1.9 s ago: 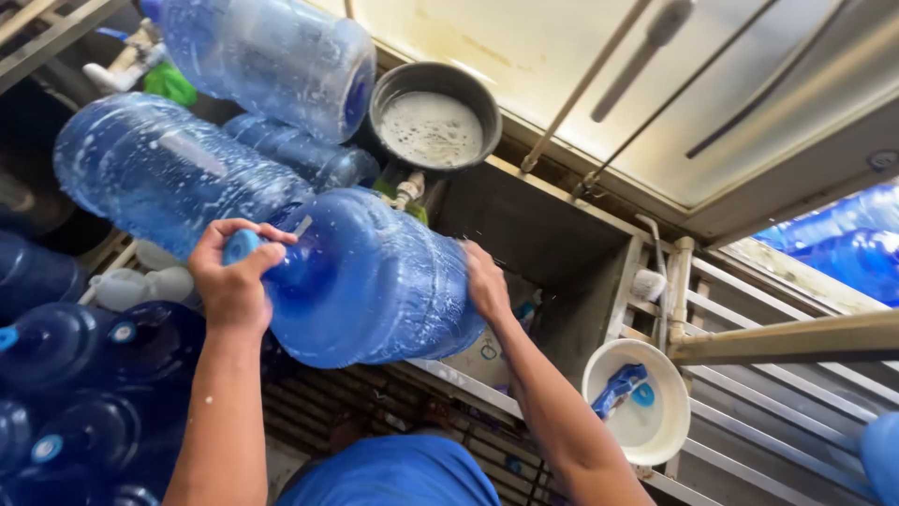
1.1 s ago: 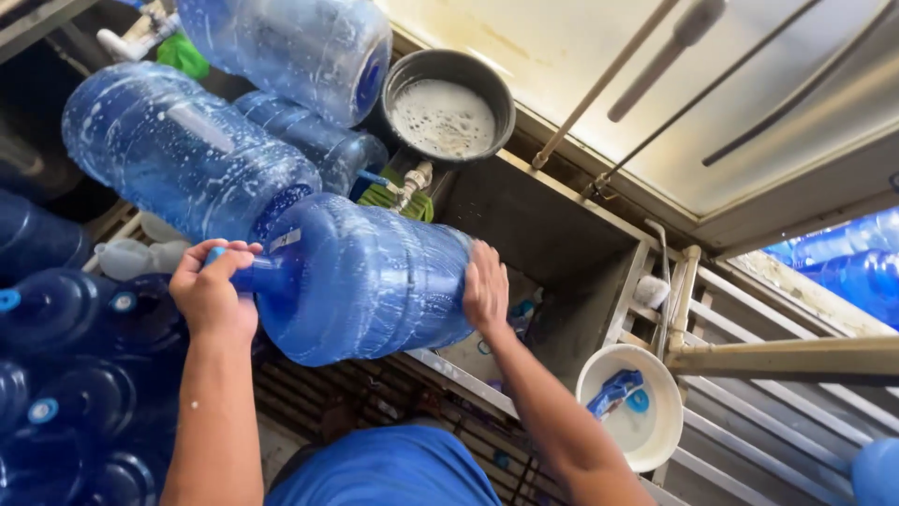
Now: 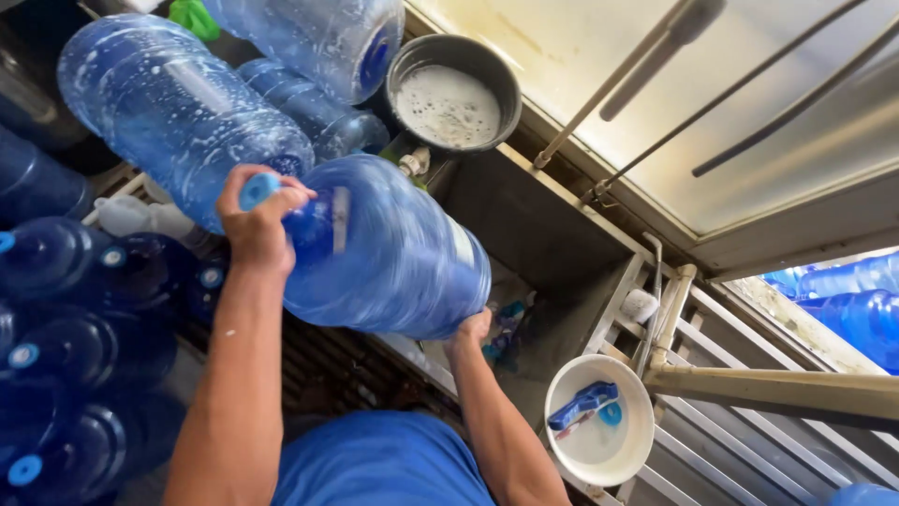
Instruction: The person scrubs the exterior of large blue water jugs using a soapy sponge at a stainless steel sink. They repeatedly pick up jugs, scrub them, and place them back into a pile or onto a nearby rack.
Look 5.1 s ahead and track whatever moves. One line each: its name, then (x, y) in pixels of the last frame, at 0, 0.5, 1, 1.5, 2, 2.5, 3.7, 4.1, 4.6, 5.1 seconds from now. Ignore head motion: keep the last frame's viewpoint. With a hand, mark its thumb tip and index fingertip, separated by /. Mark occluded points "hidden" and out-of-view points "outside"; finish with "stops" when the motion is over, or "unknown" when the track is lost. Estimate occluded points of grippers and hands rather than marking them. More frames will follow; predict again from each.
light blue water jug: (382, 250) (403, 251) (409, 235) (244, 32) outside (233, 59) stops
thin beige sponge: hidden (500, 306) (477, 232) (442, 122) (313, 142) (429, 222) (446, 96) stops
left hand: (306, 193)/(277, 179) (451, 258)/(434, 214) (347, 129)/(320, 112) outside outside (117, 77)/(102, 48) (242, 255)/(251, 256) (335, 272)/(342, 267) (387, 298)/(387, 284) (277, 295)/(275, 287)
right hand: (479, 282)/(465, 289) (517, 280)/(498, 289) (515, 290)/(515, 299) (348, 76)/(383, 63) (219, 85)/(217, 85) (399, 175)/(396, 179) (432, 261)/(431, 264) (468, 286)/(474, 299) (460, 316)/(471, 329) (407, 290)/(408, 290)

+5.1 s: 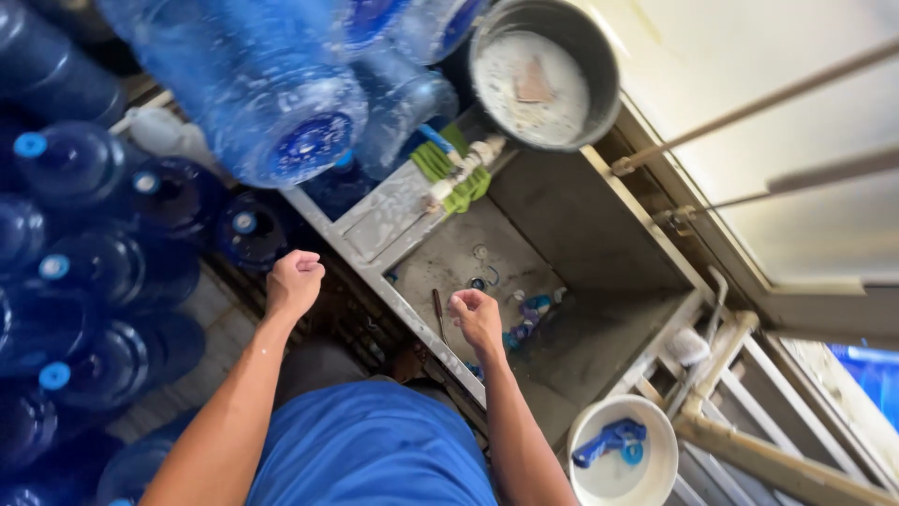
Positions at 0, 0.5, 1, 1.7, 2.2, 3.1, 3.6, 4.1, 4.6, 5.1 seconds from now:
dark blue water jug: (256, 229) (256, 229) (252, 251) (205, 301) (269, 294) (419, 276) (406, 241) (384, 245) (388, 243) (391, 253)
thin beige sponge: (532, 82) (532, 82) (532, 82) (532, 82) (520, 81) (602, 22) (504, 147) (496, 227) (488, 299) (484, 275)
left hand: (318, 270)/(317, 258) (265, 273)/(268, 270) (252, 248)/(240, 230) (130, 277)/(93, 259) unknown
right hand: (451, 299)/(451, 297) (355, 275)/(357, 282) (313, 318)/(312, 322) (512, 63)/(505, 75) (509, 90)/(521, 77) (622, 22)/(610, 5) (508, 144)/(498, 165) (349, 180)/(373, 147) (466, 296)/(481, 288) (340, 186)/(348, 153)

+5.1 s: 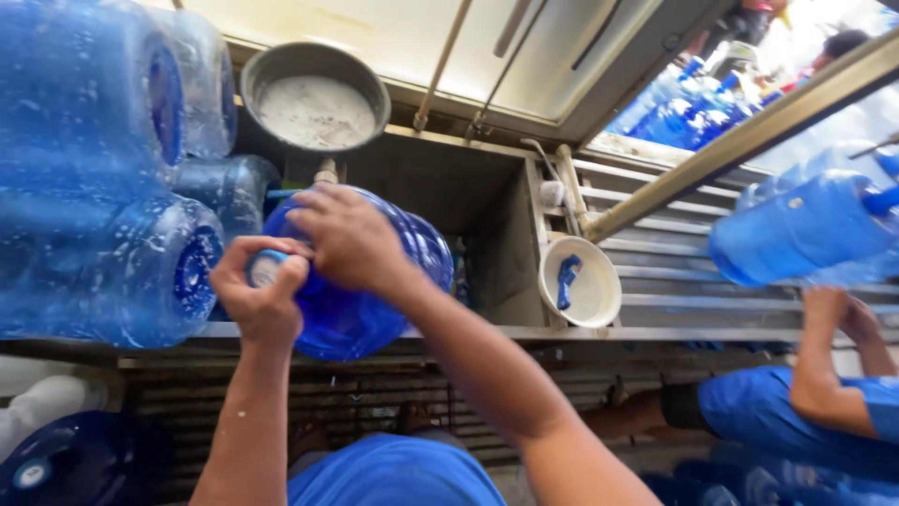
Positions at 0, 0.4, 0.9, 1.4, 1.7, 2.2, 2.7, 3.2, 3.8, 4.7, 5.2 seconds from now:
dark blue water jug: (358, 281) (345, 259) (373, 248) (383, 238) (386, 250) (381, 228) (369, 252) (352, 260) (331, 273) (336, 275) (360, 271)
thin beige sponge: (426, 227) (414, 213) (397, 193) (395, 260) (393, 235) (390, 200) (388, 172) (373, 237) (357, 234) (357, 234) (330, 215)
left hand: (301, 258)/(286, 254) (245, 259)/(206, 250) (318, 218)/(285, 214) (302, 188)/(268, 175) (367, 213)/(357, 201) (332, 197)/(323, 185) (356, 252)/(335, 230) (225, 267)/(182, 263) (205, 292)/(167, 298) (207, 296)/(167, 298) (254, 293)/(211, 283)
right hand: (303, 240)/(286, 215) (404, 211)/(397, 194) (399, 187)/(391, 169) (393, 273)/(403, 230) (411, 179)/(400, 165) (366, 281)/(348, 261) (398, 196)/(380, 177) (368, 226)/(367, 201) (393, 199)/(394, 193) (397, 202)/(401, 200) (342, 222)/(321, 195)

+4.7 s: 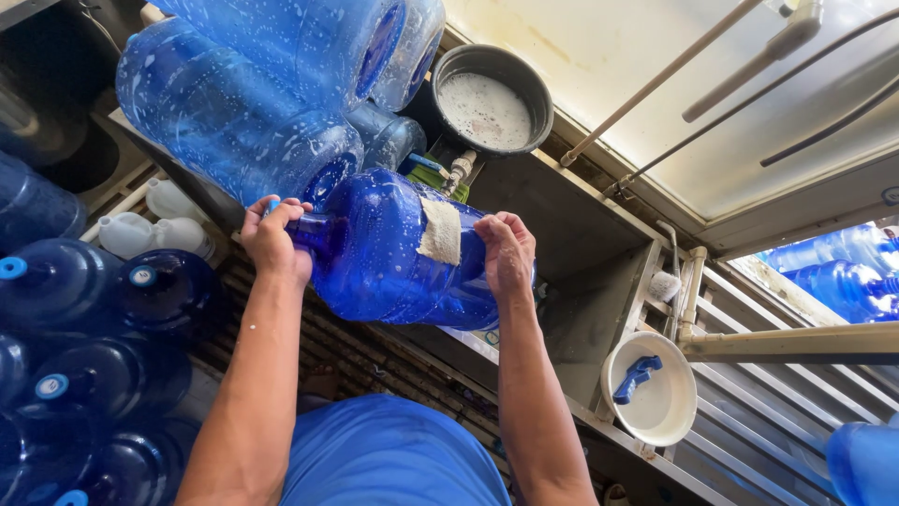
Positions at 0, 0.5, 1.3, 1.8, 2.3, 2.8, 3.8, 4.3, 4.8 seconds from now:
dark blue water jug: (403, 253) (421, 260) (437, 257) (405, 247) (421, 245) (417, 249) (441, 249) (415, 238) (391, 215)
thin beige sponge: (440, 231) (426, 200) (489, 230) (517, 243) (441, 178) (462, 280) hidden hidden (419, 201)
left hand: (300, 212)/(273, 198) (331, 229)/(305, 203) (352, 214)/(324, 194) (304, 221)/(273, 184) (330, 204)/(306, 182) (305, 192)/(276, 195) (378, 182)/(352, 174) (340, 204)/(335, 161) (351, 167)/(335, 142)
right hand: (490, 220)/(494, 221) (430, 211)/(428, 180) (372, 235)/(371, 215) (507, 252)/(519, 226) (415, 224)/(420, 181) (446, 289)/(473, 263) (416, 229)/(426, 200) (503, 235)/(504, 221) (401, 213)/(432, 185)

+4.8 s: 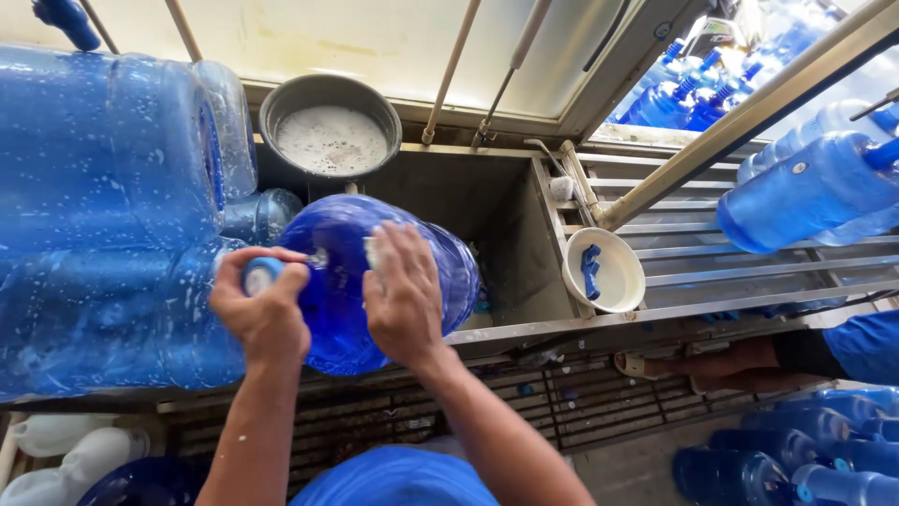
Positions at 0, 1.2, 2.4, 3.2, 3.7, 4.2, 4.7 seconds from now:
dark blue water jug: (368, 281) (357, 287) (370, 309) (356, 294) (362, 305) (350, 295) (367, 312)
thin beige sponge: (374, 253) hidden hidden (394, 301) (424, 232) (359, 295) (398, 226)
left hand: (305, 267)/(278, 257) (332, 315)/(315, 297) (323, 334)/(305, 320) (267, 295)/(230, 288) (280, 349)/(254, 329) (251, 295)/(214, 293) (308, 368)/(284, 348)
right hand: (373, 273)/(379, 233) (336, 280)/(324, 247) (328, 267)/(312, 250) (384, 310)/(401, 268) (416, 235)/(409, 220) (357, 304)/(365, 262) (396, 233)/(382, 224)

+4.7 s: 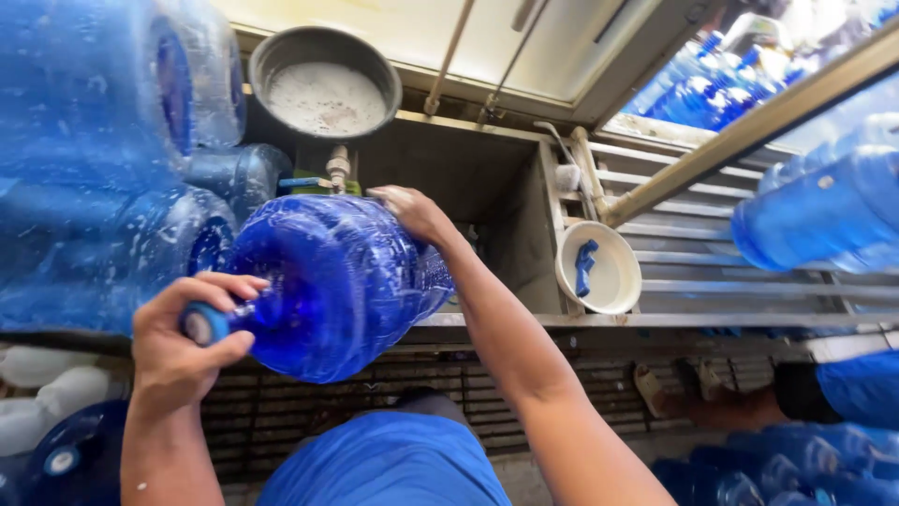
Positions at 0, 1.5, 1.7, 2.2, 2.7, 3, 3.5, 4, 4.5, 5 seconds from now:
dark blue water jug: (337, 284) (434, 244) (418, 221) (354, 295) (335, 326) (339, 312) (337, 302) (347, 295) (351, 278) (239, 401)
thin beige sponge: (389, 198) hidden hidden (465, 232) (453, 272) (442, 232) (386, 177) (424, 192) (453, 205) (388, 263)
left hand: (254, 333)/(227, 310) (446, 233)/(437, 179) (374, 140)/(330, 122) (216, 328)/(198, 333) (167, 393)/(183, 400) (189, 406)/(193, 413) (187, 399)/(192, 409) (201, 386)/(205, 395) (199, 349)/(199, 360) outside
right hand: (386, 205)/(373, 194) (495, 276)/(502, 274) (512, 262)/(509, 268) (466, 218)/(463, 240) (444, 269)/(453, 247) (436, 231)/(437, 212) (392, 173)/(372, 175) (409, 176)/(394, 194) (436, 192)/(435, 209) (387, 272)/(369, 272)

